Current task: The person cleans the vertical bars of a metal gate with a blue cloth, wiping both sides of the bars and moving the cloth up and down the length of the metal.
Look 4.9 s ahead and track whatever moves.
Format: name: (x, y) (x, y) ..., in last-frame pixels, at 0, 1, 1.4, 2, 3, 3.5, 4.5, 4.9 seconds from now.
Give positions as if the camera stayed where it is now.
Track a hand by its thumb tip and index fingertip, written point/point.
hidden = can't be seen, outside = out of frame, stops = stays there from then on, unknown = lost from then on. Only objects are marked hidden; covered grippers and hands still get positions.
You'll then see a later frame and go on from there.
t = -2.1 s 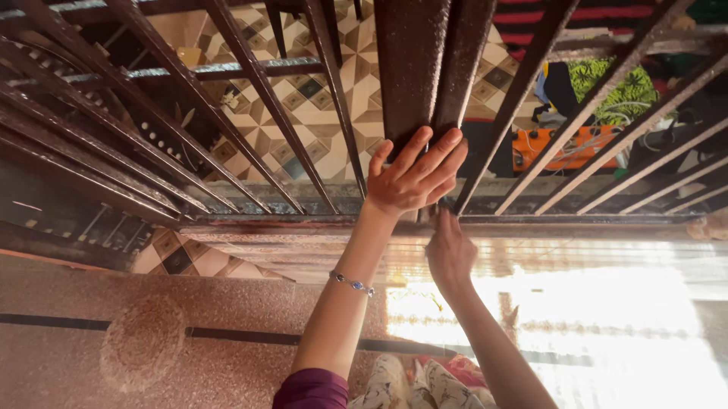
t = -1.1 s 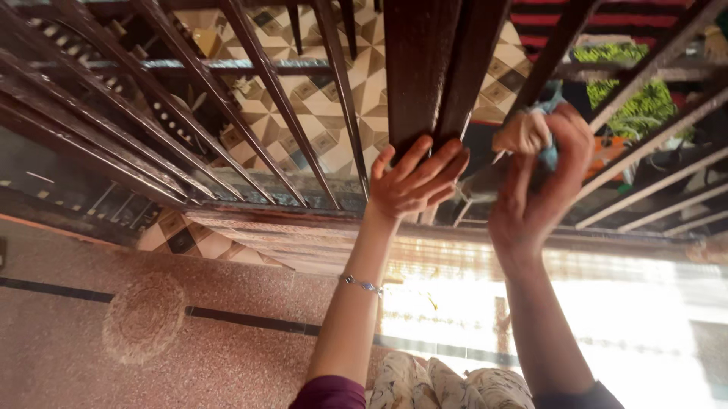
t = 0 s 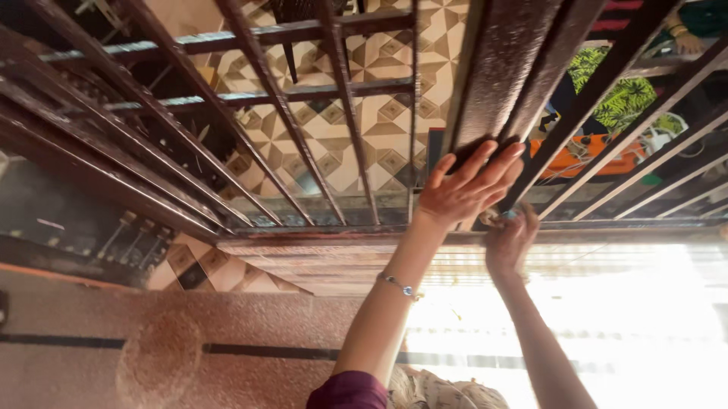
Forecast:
blue and beige cloth: (500, 216) (499, 164) (485, 201) (412, 279) (359, 160) (381, 217) (447, 148) (446, 156)
left hand: (515, 180)/(522, 155) (466, 167)/(464, 156) (468, 162)/(465, 159) (421, 280)/(423, 260) (381, 129)/(375, 131) (403, 201)/(392, 205) (468, 133)/(451, 103) (459, 166)/(444, 145)
right hand: (502, 222)/(503, 221) (475, 162)/(491, 175) (477, 200)/(477, 208) (413, 265)/(418, 252) (432, 121)/(469, 97) (456, 120)/(494, 106) (495, 147)/(520, 100) (488, 133)/(513, 98)

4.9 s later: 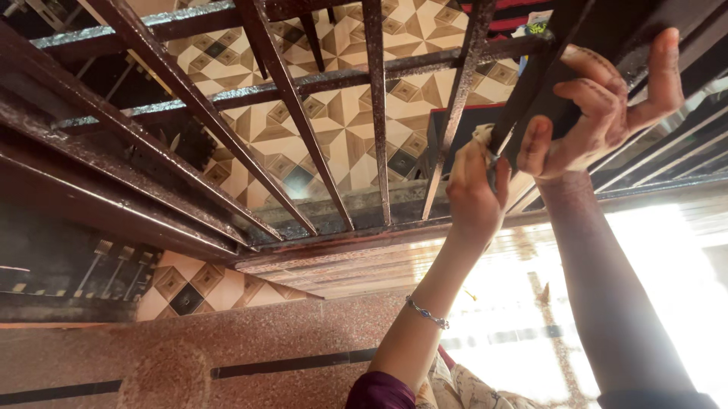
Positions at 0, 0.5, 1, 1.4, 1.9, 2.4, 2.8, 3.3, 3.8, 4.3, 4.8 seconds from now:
blue and beige cloth: (487, 148) (466, 205) (464, 200) (368, 177) (388, 210) (337, 231) (327, 164) (351, 229) (274, 174) (318, 224) (221, 181)
left hand: (502, 156)/(485, 137) (474, 202)/(460, 190) (464, 200)/(461, 196) (397, 157)/(346, 152) (404, 193)/(399, 200) (347, 224)/(329, 205) (338, 132)/(334, 145) (359, 217)/(345, 203) (273, 141)/(277, 151) (323, 214)/(316, 214) (221, 161)/(184, 149)
right hand: (559, 120)/(569, 81) (543, 112)/(558, 92) (535, 111)/(544, 96) (534, 108)/(542, 87) (532, 102)/(539, 82) (513, 95)/(530, 69) (488, 115)/(493, 90) (474, 95)/(486, 82) (479, 105)/(509, 105) (480, 88)/(504, 73) (481, 136)/(512, 99)

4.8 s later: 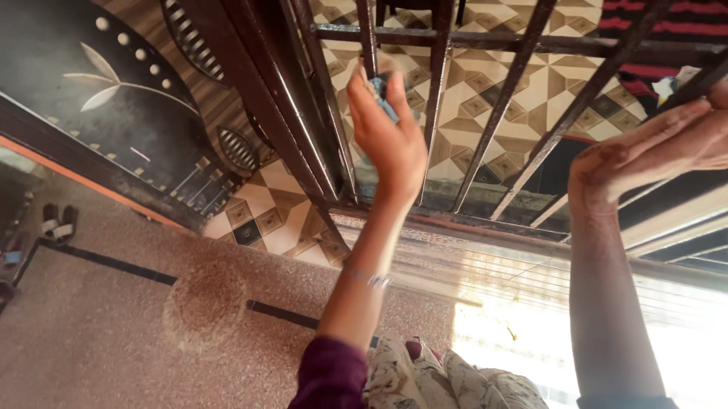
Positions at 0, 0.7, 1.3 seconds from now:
blue and beige cloth: (383, 99) (404, 186) (343, 98)
left hand: (394, 79)/(364, 58) (406, 179)/(394, 164) (351, 77)/(331, 64)
right hand: (623, 150)/(682, 118) (655, 156)/(658, 114) (674, 162)/(706, 117)

